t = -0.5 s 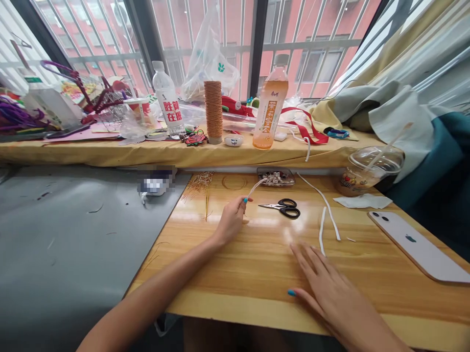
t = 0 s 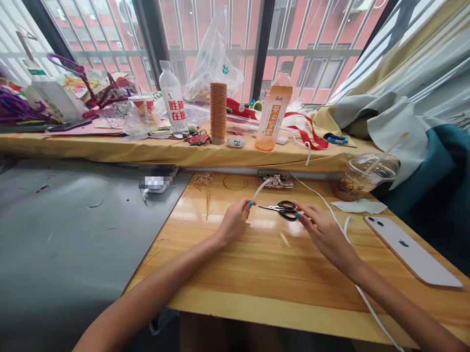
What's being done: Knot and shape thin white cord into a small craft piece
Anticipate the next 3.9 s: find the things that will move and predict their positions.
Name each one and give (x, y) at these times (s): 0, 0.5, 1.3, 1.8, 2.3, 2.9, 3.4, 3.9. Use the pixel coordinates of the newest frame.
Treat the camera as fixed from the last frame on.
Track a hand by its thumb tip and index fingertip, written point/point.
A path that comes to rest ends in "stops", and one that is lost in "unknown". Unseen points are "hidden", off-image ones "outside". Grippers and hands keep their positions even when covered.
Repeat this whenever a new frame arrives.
short white cord piece: (258, 192) (256, 218) (260, 210) (259, 212) (258, 212) (259, 218) (257, 221) (260, 226)
left hand: (251, 204)/(256, 206) (240, 197)/(230, 203) (256, 208)/(253, 199) (253, 214)/(257, 207) (252, 215)/(255, 212) (251, 214)/(257, 211) (246, 210)/(256, 203) (247, 210)/(254, 204)
right hand: (298, 215)/(290, 201) (264, 200)/(259, 206) (257, 205)/(252, 208) (257, 205)/(255, 214) (259, 205)/(253, 206) (257, 208)/(251, 212) (253, 214)/(252, 220) (253, 215)/(252, 225)

